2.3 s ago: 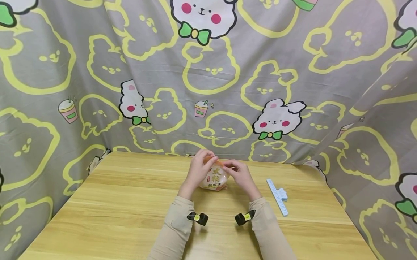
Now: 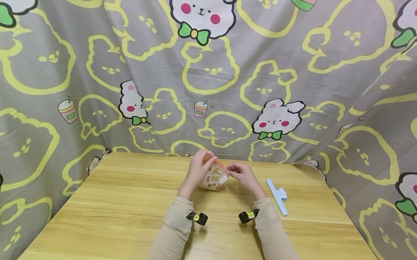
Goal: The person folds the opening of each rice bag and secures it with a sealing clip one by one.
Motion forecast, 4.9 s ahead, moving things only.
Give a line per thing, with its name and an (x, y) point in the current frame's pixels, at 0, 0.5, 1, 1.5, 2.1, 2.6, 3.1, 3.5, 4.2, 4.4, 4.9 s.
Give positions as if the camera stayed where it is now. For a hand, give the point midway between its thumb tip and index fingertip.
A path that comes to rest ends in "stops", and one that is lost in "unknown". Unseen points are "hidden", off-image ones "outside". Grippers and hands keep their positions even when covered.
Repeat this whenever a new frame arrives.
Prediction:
right hand: (226, 171) (226, 171) (225, 170) (222, 167) (220, 164) (218, 164) (218, 164) (219, 164) (223, 167) stops

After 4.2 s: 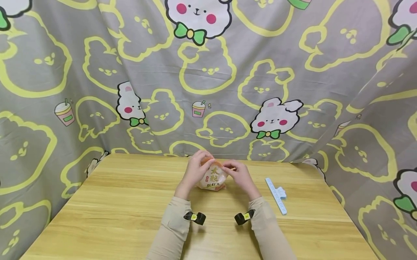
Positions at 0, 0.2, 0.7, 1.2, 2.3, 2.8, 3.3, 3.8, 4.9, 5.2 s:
right hand: (222, 167) (223, 168) (224, 170) (224, 171) (225, 171) (233, 171) (243, 173) (253, 176) (266, 180) (269, 181)

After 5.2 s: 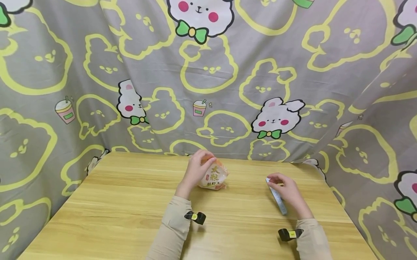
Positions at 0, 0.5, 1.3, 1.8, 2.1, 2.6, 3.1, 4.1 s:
right hand: (270, 181) (275, 180) (281, 184) (282, 189) stops

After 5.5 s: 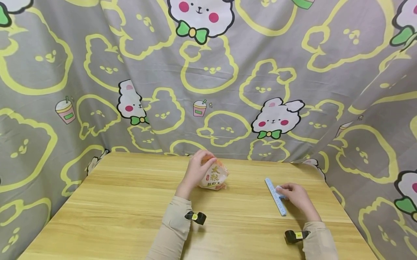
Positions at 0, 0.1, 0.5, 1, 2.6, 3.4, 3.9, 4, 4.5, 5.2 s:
light blue sealing clip: (276, 196) (276, 195) (276, 194) (276, 192) (273, 184) (269, 182) (267, 181) (265, 181) (263, 180) (258, 177)
right hand: (280, 190) (281, 190) (281, 189) (281, 187) (278, 179) (273, 177) (270, 177) (270, 177) (266, 177) (262, 173)

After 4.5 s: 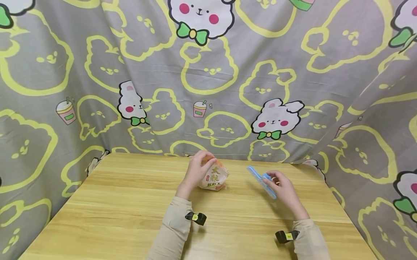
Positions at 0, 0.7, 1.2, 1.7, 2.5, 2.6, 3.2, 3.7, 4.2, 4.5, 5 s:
light blue sealing clip: (263, 181) (259, 177) (254, 176) (252, 175) (246, 174) (246, 174) (247, 177) (248, 179) (248, 179) (246, 179) (243, 180)
right hand: (266, 178) (262, 174) (258, 172) (255, 170) (249, 170) (249, 172) (250, 175) (250, 177) (250, 177) (249, 178) (246, 177)

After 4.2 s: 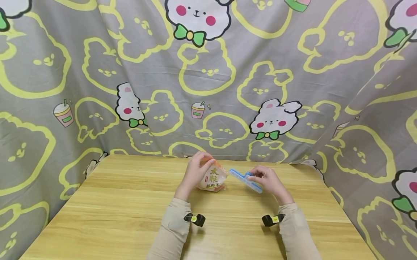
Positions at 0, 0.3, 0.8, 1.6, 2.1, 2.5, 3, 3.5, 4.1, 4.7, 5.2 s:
light blue sealing clip: (246, 180) (244, 179) (241, 180) (237, 179) (235, 178) (234, 177) (233, 177) (231, 176) stops
right hand: (249, 178) (248, 178) (245, 178) (241, 177) (239, 176) (238, 176) (237, 175) stops

